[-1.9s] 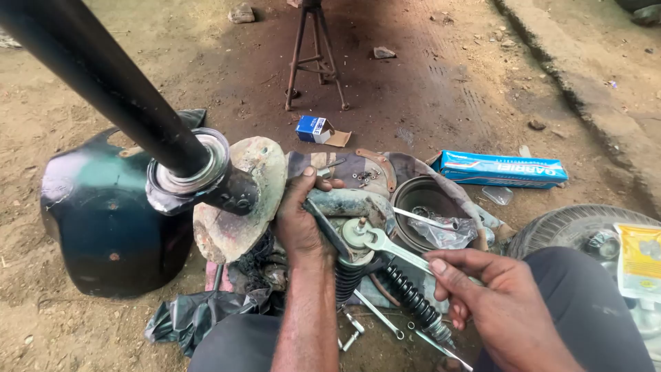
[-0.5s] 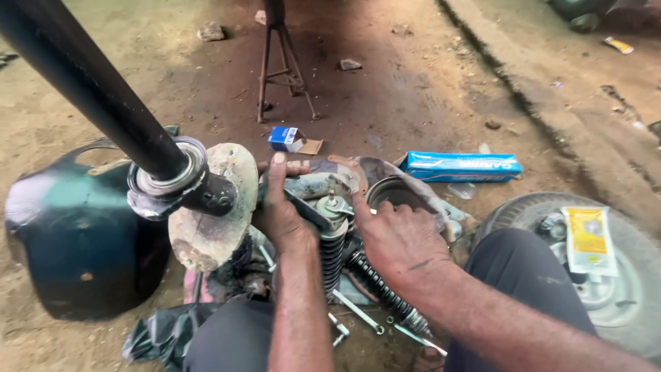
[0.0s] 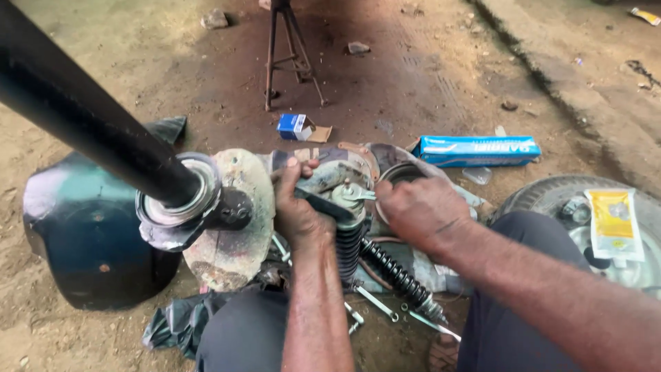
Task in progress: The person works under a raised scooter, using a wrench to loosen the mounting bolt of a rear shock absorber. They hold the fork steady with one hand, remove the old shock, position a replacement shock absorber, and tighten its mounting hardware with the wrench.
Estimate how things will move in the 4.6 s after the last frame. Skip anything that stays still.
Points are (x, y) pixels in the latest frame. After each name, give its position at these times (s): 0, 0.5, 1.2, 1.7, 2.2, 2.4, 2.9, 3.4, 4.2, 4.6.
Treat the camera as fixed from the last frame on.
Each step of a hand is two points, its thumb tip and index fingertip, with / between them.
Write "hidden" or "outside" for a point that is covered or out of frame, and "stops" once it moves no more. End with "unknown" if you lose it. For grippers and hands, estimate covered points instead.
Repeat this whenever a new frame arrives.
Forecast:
scooter fork assembly with black steering tube and shock absorber: (231, 209) (241, 219) (220, 209) (225, 211) (228, 211) (232, 209) (234, 205) (224, 183) (230, 181) (236, 177)
silver double open-end wrench: (374, 194) (381, 192) (409, 244) (396, 253) stops
long silver offset ring spanner: (408, 209) (408, 209) (408, 209) (398, 170) (423, 205) (416, 227) (417, 216) (410, 202) (402, 198) (398, 195)
small shock absorber mounting nut: (349, 191) (351, 191) (343, 206) (343, 206) (343, 206) (350, 218) (350, 210) (344, 197) (343, 191) (348, 191)
left hand: (297, 166)/(292, 170) (300, 170)/(295, 179) (288, 172)/(288, 174) (292, 177)/(288, 177) (296, 174)/(296, 178) (298, 174)/(299, 178) (223, 268)/(193, 283) outside (139, 19)/(129, 22) outside
right hand: (386, 205)/(397, 200) (404, 201)/(401, 193) (412, 254)/(411, 242) (398, 179)/(395, 177) (455, 238)/(409, 211) (426, 257)/(391, 224) (429, 242)/(391, 206) (417, 225)/(377, 191) (421, 215)/(383, 182) (410, 205)/(392, 176)

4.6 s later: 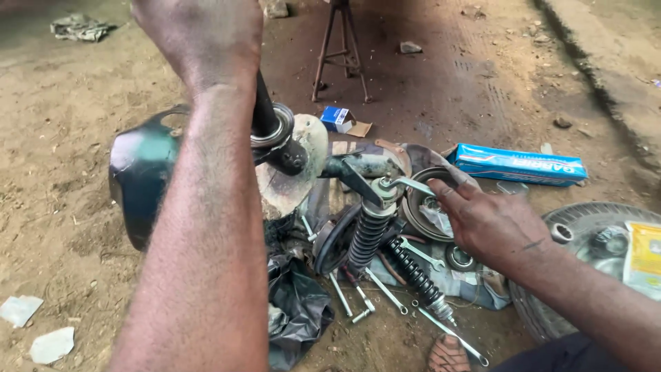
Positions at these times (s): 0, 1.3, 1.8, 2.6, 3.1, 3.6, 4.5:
scooter fork assembly with black steering tube and shock absorber: (289, 157) (326, 206) (292, 161) (311, 147) (295, 153) (301, 161) (294, 161)
silver double open-end wrench: (421, 255) (421, 255) (421, 255) hidden hidden (404, 229) (379, 200)
long silver offset ring spanner: (434, 192) (445, 269) (455, 222) stops
small shock absorber mounting nut: (386, 184) (386, 208) (386, 208) (386, 208) (386, 208) (392, 210) (382, 205)
left hand: outside (318, 36)/(292, 55) outside (278, 0)/(276, 24) (267, 1)/outside outside (258, 14)/(248, 13)
right hand: (444, 204)/(431, 176) (455, 252)/(467, 247) (446, 231)/(453, 236) (428, 278)/(429, 273) (455, 263)/(450, 231) (404, 271)/(407, 228) (325, 103)/(341, 119)

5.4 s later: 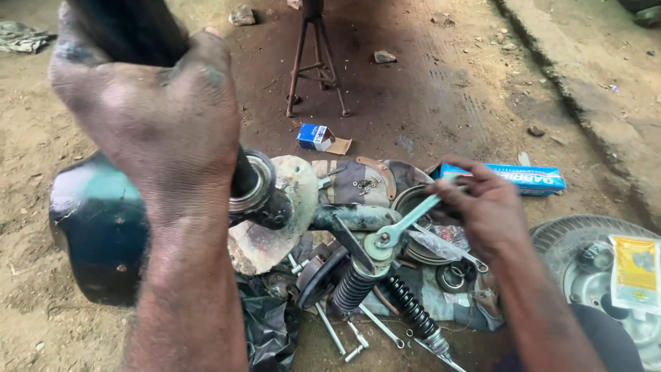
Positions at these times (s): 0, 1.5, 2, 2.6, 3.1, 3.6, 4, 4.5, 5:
silver double open-end wrench: (421, 210) (471, 229) (432, 246) (407, 283) (347, 237) (363, 198) (400, 198) (436, 246) (428, 304)
small shock absorber mounting nut: (383, 238) (379, 250) (379, 242) (374, 240) stops
left hand: (199, 63)/(154, 41) (215, 62)/(193, 52) (195, 54)/(174, 39) (193, 47)/(173, 40) (186, 47)/(181, 63) (198, 38)/(188, 79) (192, 50)/(199, 87) (203, 47)/(194, 59) (201, 46)/(188, 75)
right hand: (443, 183)/(443, 162) (504, 218)/(509, 214) (453, 241)/(465, 223) (387, 286)/(375, 283) (367, 245)/(356, 235) (363, 226)/(357, 217) (383, 206)/(378, 183) (427, 273)/(436, 269) (393, 211)/(395, 206)

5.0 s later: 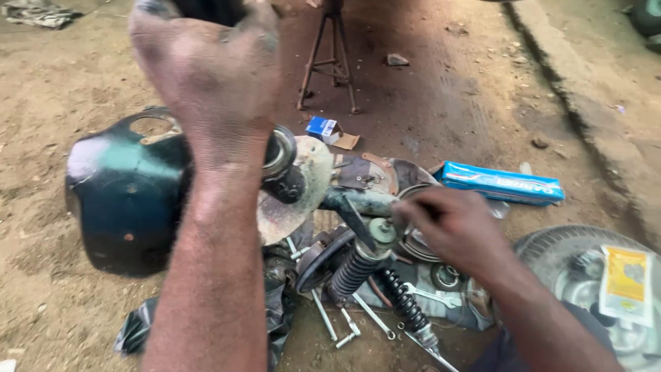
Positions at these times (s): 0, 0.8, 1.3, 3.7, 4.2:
silver double open-end wrench: (432, 296) (432, 296) (432, 296) (432, 296) (427, 271)
left hand: (244, 14)/(230, 41) (250, 12)/(234, 52) outside/(238, 56) (224, 26)/outside (216, 35)/(204, 39)
right hand: (407, 198)/(408, 195) (375, 222)/(385, 208) (376, 228)/(403, 226) (432, 268)/(436, 262) (432, 283)/(432, 274)

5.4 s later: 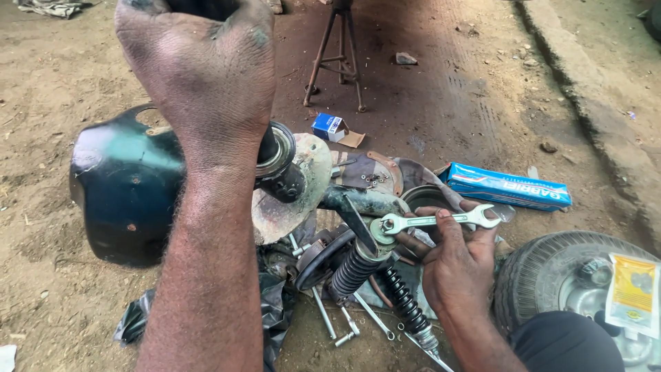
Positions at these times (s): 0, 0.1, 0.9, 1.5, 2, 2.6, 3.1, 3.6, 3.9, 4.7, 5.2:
scooter fork assembly with black steering tube and shock absorber: (286, 183) (283, 184) (267, 182) (275, 193) (267, 184) (279, 190) stops
silver double open-end wrench: (439, 220) (437, 217) (384, 299) (342, 181) (427, 202) (446, 216) (442, 224) (439, 221) (402, 191) (441, 205) (434, 215)
small shock absorber mounting nut: (387, 225) (386, 225) (372, 224) (377, 227) (377, 213) (386, 224) stops
left hand: (245, 11)/(234, 48) outside/(235, 35) (206, 19)/(205, 39) (222, 23)/(216, 63) (215, 20)/(208, 41) (236, 13)/(211, 44) (219, 25)/(206, 79) (223, 22)/(207, 59) (229, 29)/(196, 17) (224, 42)/(205, 47) (213, 30)/(194, 55)
right hand: (444, 214)/(456, 200) (443, 210)/(452, 197) (393, 288)/(373, 271) (333, 181)/(334, 180) (440, 197)/(428, 191) (460, 202)/(481, 186) (453, 220)/(473, 208) (451, 217)/(463, 196) (417, 170)/(406, 168) (457, 198)/(471, 167) (451, 210)/(463, 179)

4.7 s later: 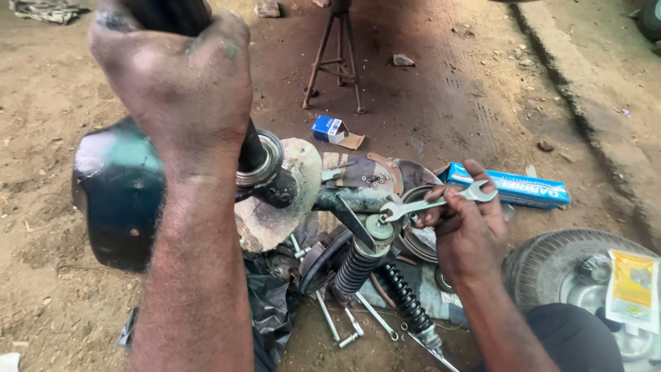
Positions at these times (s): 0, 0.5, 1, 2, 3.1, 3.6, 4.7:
silver double open-end wrench: (438, 202) (431, 212) (429, 208) (418, 199) (454, 252) hidden (417, 287)
left hand: (215, 44)/(196, 50) (205, 33)/(186, 57) (206, 28)/(178, 36) (211, 34)/(194, 44) (208, 35)/(178, 34) (209, 46)/(172, 32) (203, 35)/(183, 47)
right hand: (455, 195)/(468, 163) (448, 206)/(460, 175) (450, 198)/(456, 171) (428, 189)/(421, 185) (435, 274)/(429, 275) (426, 222)/(427, 216) (375, 232)/(362, 226)

